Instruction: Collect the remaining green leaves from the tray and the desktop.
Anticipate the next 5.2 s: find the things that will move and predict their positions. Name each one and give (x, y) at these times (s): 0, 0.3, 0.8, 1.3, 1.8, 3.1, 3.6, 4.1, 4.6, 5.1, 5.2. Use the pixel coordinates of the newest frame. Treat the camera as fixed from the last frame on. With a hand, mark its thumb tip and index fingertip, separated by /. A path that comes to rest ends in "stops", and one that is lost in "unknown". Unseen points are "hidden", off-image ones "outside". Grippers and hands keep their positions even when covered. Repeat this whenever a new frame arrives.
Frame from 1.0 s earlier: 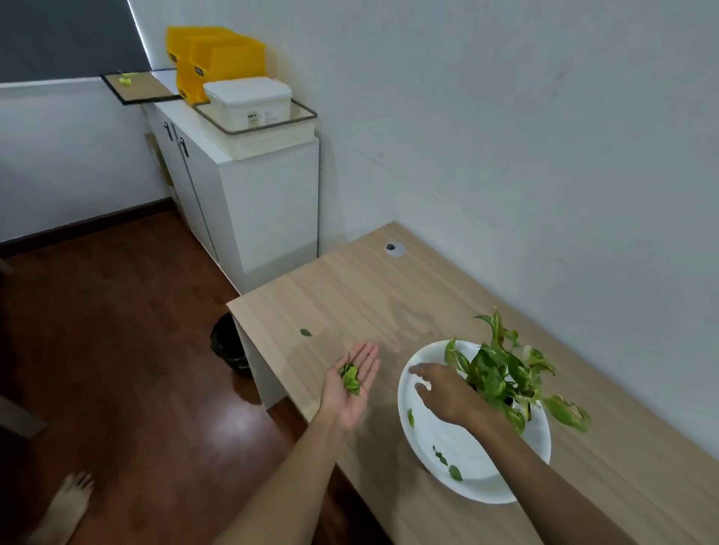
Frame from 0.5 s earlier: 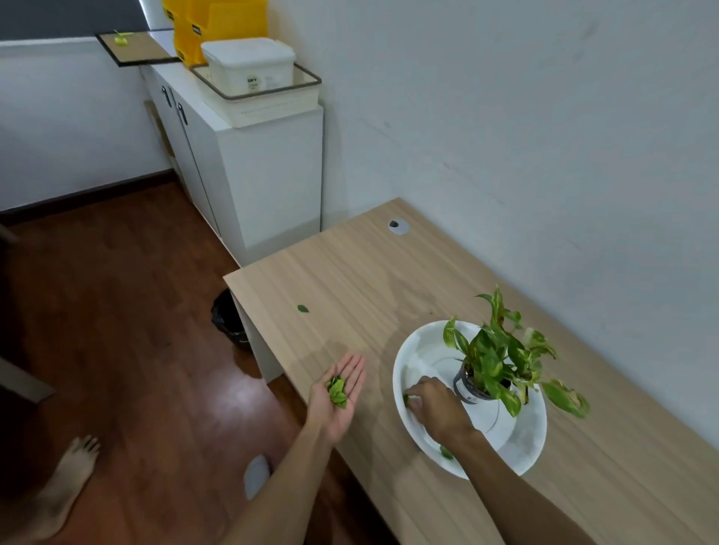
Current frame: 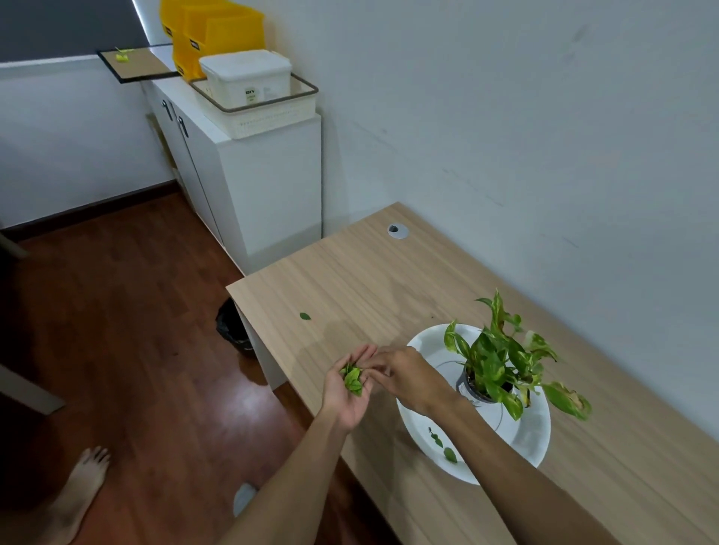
bunch of green leaves: (353, 380) (357, 367) (366, 402) (355, 411) (351, 406) (322, 373) (264, 349) (240, 331) (236, 303) (232, 317) (231, 322)
green leaf with small scraps: (447, 452) (447, 452) (447, 452) (441, 447) (430, 446) hidden hidden hidden hidden hidden hidden
left hand: (351, 359)/(370, 349) (357, 350)/(376, 339) (369, 382)/(388, 373) (358, 391)/(377, 381) (351, 388)/(371, 377) (326, 350)/(346, 338) (269, 330)/(290, 323) (247, 315)/(266, 307) (239, 289)/(260, 280) (233, 300)/(255, 294) (234, 305)/(254, 299)
right hand: (366, 374)/(357, 370) (381, 361)/(353, 348) (442, 431)/(412, 401) (452, 449)/(433, 433) (438, 447)/(439, 453) (325, 367)/(313, 358) (301, 307)/(301, 307) (300, 313)/(302, 314) (227, 291)/(225, 288) (297, 315)/(299, 305) (299, 326)/(304, 315)

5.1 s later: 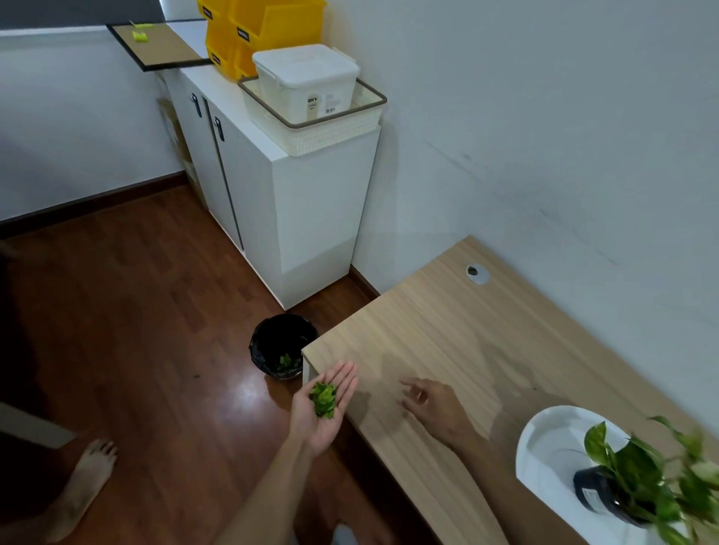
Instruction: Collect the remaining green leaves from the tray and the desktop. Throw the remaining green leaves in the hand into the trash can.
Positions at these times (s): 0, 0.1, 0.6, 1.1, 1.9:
bunch of green leaves: (324, 399) (323, 406) (326, 404) (336, 379) (283, 340)
left hand: (325, 378)/(345, 367) (325, 385)/(344, 372) (329, 381)/(348, 366) (338, 361)/(358, 348) (286, 321)/(304, 309)
right hand: (400, 399)/(398, 382) (401, 409)/(400, 391) (392, 399)/(396, 403) (349, 374)/(339, 362) (319, 328)/(315, 316)

